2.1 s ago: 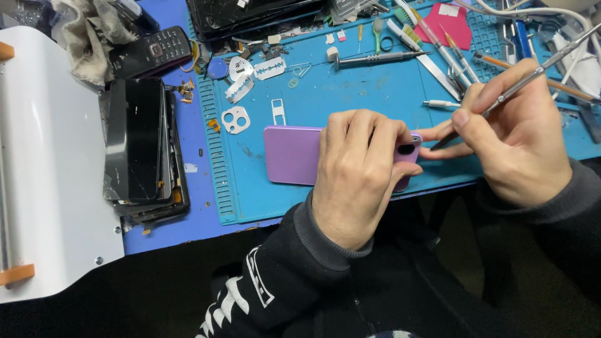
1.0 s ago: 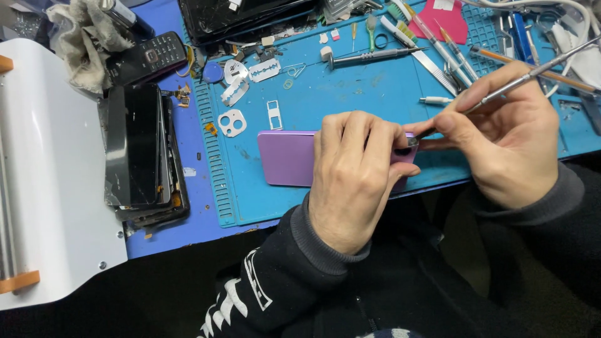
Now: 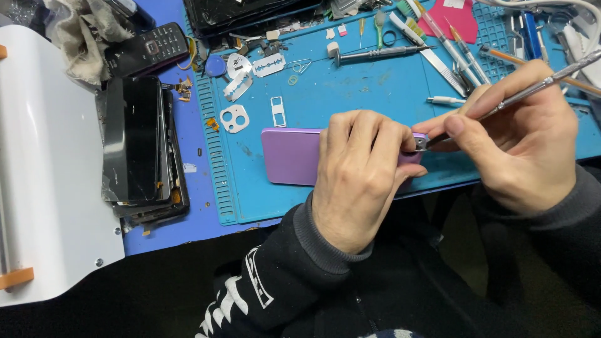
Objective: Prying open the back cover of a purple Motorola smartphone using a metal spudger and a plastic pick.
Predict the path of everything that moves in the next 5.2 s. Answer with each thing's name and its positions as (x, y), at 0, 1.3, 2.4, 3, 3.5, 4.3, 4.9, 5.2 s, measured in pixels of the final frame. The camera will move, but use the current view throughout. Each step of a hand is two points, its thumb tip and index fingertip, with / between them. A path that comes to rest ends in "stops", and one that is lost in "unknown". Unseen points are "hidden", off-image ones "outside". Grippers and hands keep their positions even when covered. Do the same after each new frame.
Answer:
purple Motorola smartphone: (340, 158) (340, 158) (339, 163) (343, 171) (343, 174) (342, 174) (342, 179) (343, 182)
metal spudger: (521, 97) (514, 100) (497, 97) (493, 99) (522, 102) (521, 125) (513, 120) (433, 135)
left hand: (422, 173)/(410, 142) (419, 175)/(413, 134) (420, 177)/(402, 136) (391, 221)/(369, 129) (394, 222)/(370, 134) (393, 224)/(367, 141) (398, 213)/(369, 147) (394, 207)/(371, 151)
right hand: (456, 119)/(481, 98) (442, 124)/(469, 113) (436, 126)/(458, 113) (442, 122)/(459, 117) (499, 97)/(490, 99) (485, 128)/(486, 114) (474, 131)/(474, 120) (423, 174)/(402, 147)

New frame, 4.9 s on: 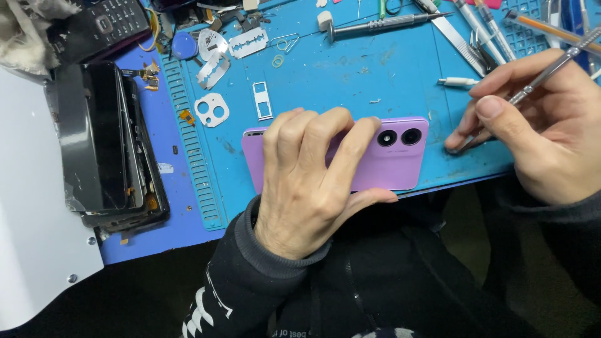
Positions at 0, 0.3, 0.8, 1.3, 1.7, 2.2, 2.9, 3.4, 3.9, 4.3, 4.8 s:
purple Motorola smartphone: (336, 158) (337, 159) (340, 148) (356, 157) (330, 148) (316, 167) (303, 176) (306, 177) (303, 175) (334, 149) (350, 175)
metal spudger: (535, 84) (440, 103) (444, 64) (403, 47) (383, 58) (448, 78) (404, 177) (432, 201) (461, 147) (447, 123) (398, 75)
left hand: (399, 195)/(368, 120) (394, 188)/(371, 126) (309, 201)/(298, 131) (320, 226)/(297, 176) (306, 209)/(314, 171) (278, 192)/(295, 176) (271, 192)/(290, 175) (276, 193)/(289, 176) (279, 200)/(292, 187) (312, 230)/(315, 199) (341, 263)/(365, 246)
right hand: (488, 99)/(488, 84) (427, 149)/(404, 118) (422, 118)/(411, 106) (400, 82)/(384, 80) (380, 92)/(363, 90) (421, 96)/(410, 90) (356, 181)/(368, 177) (362, 192)/(360, 192) (418, 169)/(442, 152) (393, 144)/(424, 127) (361, 139)/(393, 101)

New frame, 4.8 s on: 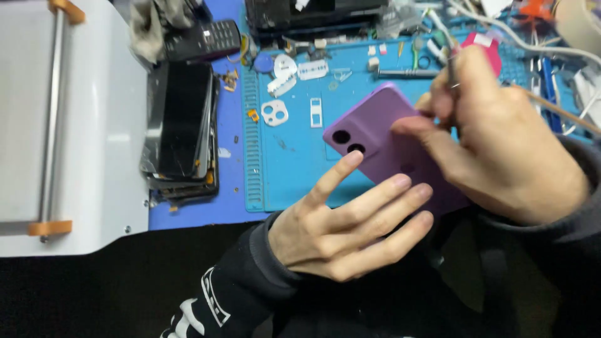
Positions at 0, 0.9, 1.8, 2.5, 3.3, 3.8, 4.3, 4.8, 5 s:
purple Motorola smartphone: (402, 155) (390, 146) (385, 133) (385, 133) (392, 141) (390, 143) (391, 142) (396, 142) (395, 140)
metal spudger: (454, 75) outside (502, 188) (512, 204) (468, 122) stops
roll of masking tape: (582, 23) (582, 23) (582, 23) (582, 23) (582, 23) outside outside outside outside
left hand: (389, 232)/(416, 215) (391, 179)/(383, 98) (402, 161)/(383, 88) (401, 146)/(435, 123) (411, 171)/(430, 132) (409, 173)/(428, 134) (411, 170)/(430, 132) (415, 169)/(434, 131) (416, 166)/(434, 128)
right hand: (407, 130)/(448, 95) (507, 111)/(532, 120) (452, 136)/(461, 102) (455, 144)/(480, 120) outside outside unknown

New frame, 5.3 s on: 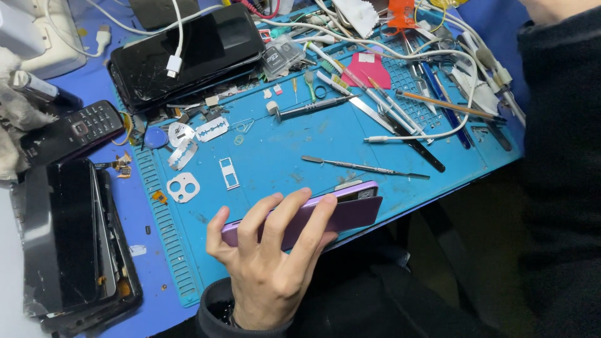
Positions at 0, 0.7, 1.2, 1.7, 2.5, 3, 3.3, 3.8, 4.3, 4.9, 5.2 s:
purple Motorola smartphone: (303, 217) (303, 222) (303, 223) (303, 223) (299, 221) (299, 220) (299, 219) (300, 221) (296, 222) (294, 223) (290, 226)
black plastic pick: hidden hidden hidden hidden (392, 145) (393, 148) (396, 126) (387, 130) (338, 189) (338, 192) (324, 198)
roll of masking tape: (446, 21) (426, 15) stops
left hand: (331, 229)/(329, 200) (331, 235)/(329, 205) (332, 237)/(329, 207) (329, 236)/(329, 204) (309, 227)/(323, 199) (305, 227)/(322, 199) (306, 224)/(322, 197) (305, 226)/(323, 197) (306, 224)/(318, 204) (300, 228)/(314, 200) (299, 227)/(303, 204)
right hand: (534, 29)/(536, 20) (469, 25)/(477, 20) (443, 35)/(458, 26) (460, 39)/(475, 37) (402, 155)/(381, 131) (393, 122)/(392, 120) (402, 121)/(383, 123) (389, 129)/(364, 112) (355, 189)/(332, 174) (358, 197)/(334, 185) (344, 201)/(317, 194)

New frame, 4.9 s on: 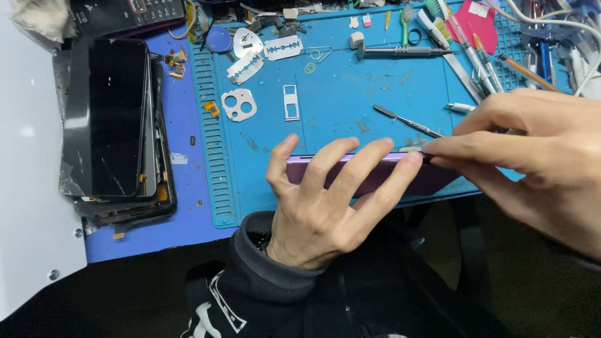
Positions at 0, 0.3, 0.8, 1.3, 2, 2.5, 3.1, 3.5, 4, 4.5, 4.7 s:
purple Motorola smartphone: (377, 176) (375, 177) (378, 174) (377, 173) (378, 173) (383, 181) (302, 151) (308, 154) (306, 169) (315, 170) (315, 167)
black plastic pick: (428, 156) (416, 158) (450, 150) (437, 156) (413, 157) (394, 154) (372, 152) (358, 150) (351, 157) (355, 156) (356, 149)
left hand: (380, 182)/(413, 155) (381, 182)/(405, 156) (378, 177)/(392, 155) (378, 178)/(395, 156) (378, 180)/(404, 156) (395, 203)/(407, 163) (156, 153)/(292, 54) (189, 129)/(272, 56) (199, 120)/(282, 75) (209, 119)/(298, 85) (208, 120)/(289, 73)
right hand: (448, 168)/(430, 147) (437, 168)/(413, 150) (464, 159)/(458, 139) (455, 167)/(439, 147) (423, 161)/(415, 140) (417, 175)/(402, 152) (362, 150)/(356, 140) (366, 159)/(368, 149) (360, 169)/(360, 167) (361, 164)/(363, 163) (363, 154)/(364, 156)

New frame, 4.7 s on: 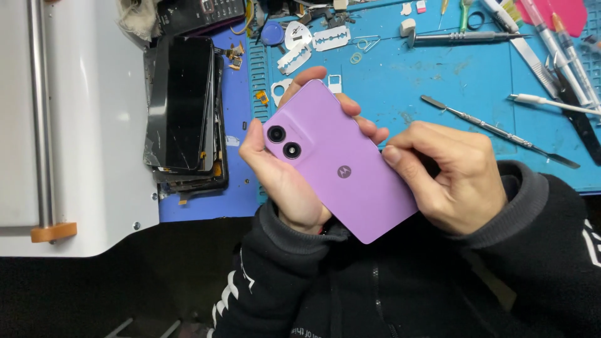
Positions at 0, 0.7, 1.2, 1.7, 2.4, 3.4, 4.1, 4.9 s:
purple Motorola smartphone: (339, 161) (346, 162) (353, 165) (359, 169) (363, 171) (358, 174) stops
black plastic pick: (384, 147) (389, 143) (393, 141) (394, 138) (397, 136) (397, 148) stops
left hand: (251, 116)/(321, 76) (261, 109)/(335, 72) (270, 106)/(348, 74) (278, 107)/(362, 81) (292, 103)/(377, 88) (283, 115)/(366, 93) stops
right hand: (390, 152)/(392, 154) (394, 148)/(395, 150) (399, 144)/(398, 146) (403, 141)/(403, 142) (404, 140)/(403, 141) (403, 164)/(403, 157) (401, 152)/(397, 149) (403, 154)/(400, 155)

